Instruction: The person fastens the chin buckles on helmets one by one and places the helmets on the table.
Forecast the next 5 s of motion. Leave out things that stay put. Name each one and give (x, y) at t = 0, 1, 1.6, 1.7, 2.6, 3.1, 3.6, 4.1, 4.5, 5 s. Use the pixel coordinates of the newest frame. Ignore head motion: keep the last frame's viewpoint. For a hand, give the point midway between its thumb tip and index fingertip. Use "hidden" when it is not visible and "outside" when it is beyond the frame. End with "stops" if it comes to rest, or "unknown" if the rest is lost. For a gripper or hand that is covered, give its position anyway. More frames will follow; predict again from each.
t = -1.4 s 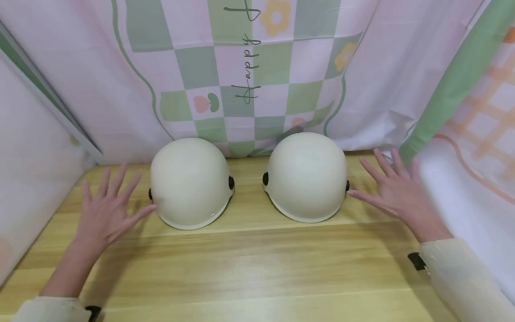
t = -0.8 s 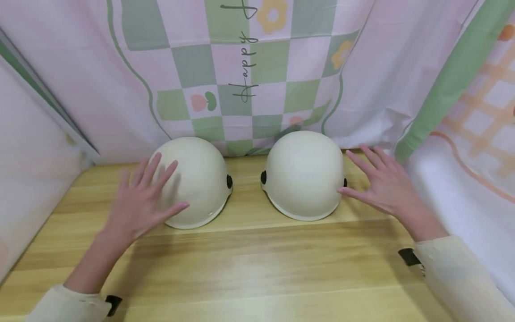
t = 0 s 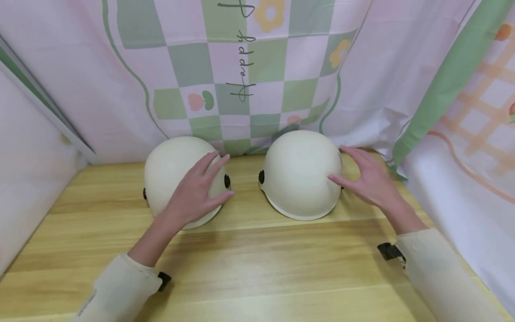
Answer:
left hand: (243, 174) (274, 173) (282, 170) (283, 171) (282, 171) (282, 168) (279, 159) (278, 157) (275, 153) (275, 151)

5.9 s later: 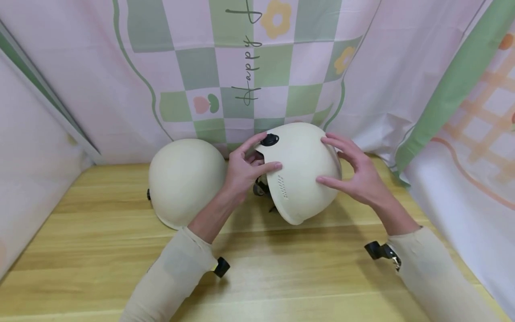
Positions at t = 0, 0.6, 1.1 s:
left hand: (284, 149) (289, 147) (294, 148)
right hand: (331, 160) (322, 157) (317, 159)

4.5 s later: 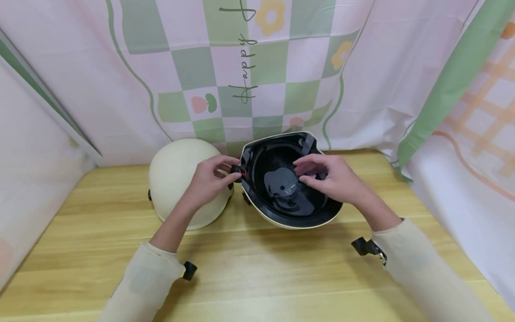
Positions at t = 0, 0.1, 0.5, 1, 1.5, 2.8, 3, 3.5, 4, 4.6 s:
left hand: (251, 169) (251, 170) (253, 172) (254, 168) (257, 176) (253, 167) (255, 168) (259, 171) (263, 171) (265, 169)
right hand: (307, 172) (301, 176) (289, 188) (289, 196) (288, 201) (299, 173) (299, 174) (298, 171) (297, 169) (291, 171)

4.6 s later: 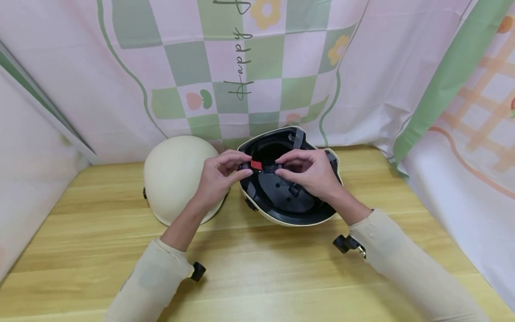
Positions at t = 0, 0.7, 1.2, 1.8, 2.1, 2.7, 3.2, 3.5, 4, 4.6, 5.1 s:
right hand: (288, 168) (285, 165) (286, 165) (285, 168) (285, 168) (285, 168) (284, 169) (283, 170) (282, 170) (290, 171) (302, 170)

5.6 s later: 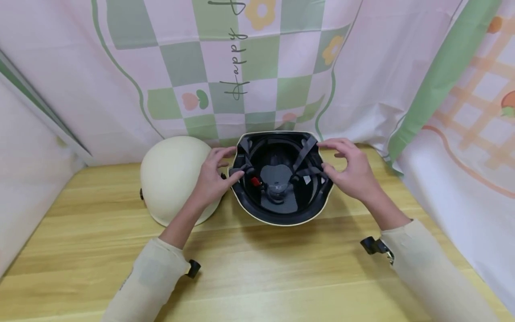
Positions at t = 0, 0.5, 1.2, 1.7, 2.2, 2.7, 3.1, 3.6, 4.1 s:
cream helmet with chin strap: (280, 177) (283, 180) (282, 178) (286, 176) (291, 175) (297, 175) (298, 176) (294, 179) (293, 185)
left hand: (250, 161) (251, 160) (250, 160) (253, 165) (259, 170) (267, 181) (269, 185) (263, 186) (283, 168)
right hand: (331, 155) (333, 157) (337, 160) (339, 153) (344, 155) (342, 148) (336, 150) (331, 157) (330, 160)

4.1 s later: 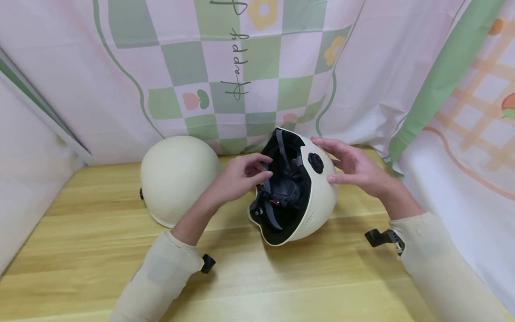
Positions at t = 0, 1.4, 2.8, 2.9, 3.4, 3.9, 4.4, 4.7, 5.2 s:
cream helmet with chin strap: (294, 185) (291, 182) (302, 175) (303, 176) (304, 177) (301, 178) (297, 178) (291, 181) (287, 182)
left hand: (283, 168) (305, 146) (270, 144) (269, 146) (270, 152) (270, 157) (276, 162) (274, 168) (272, 172)
right hand: (331, 160) (329, 162) (351, 160) (351, 160) (355, 163) (350, 166) (347, 167) (342, 169) (334, 168)

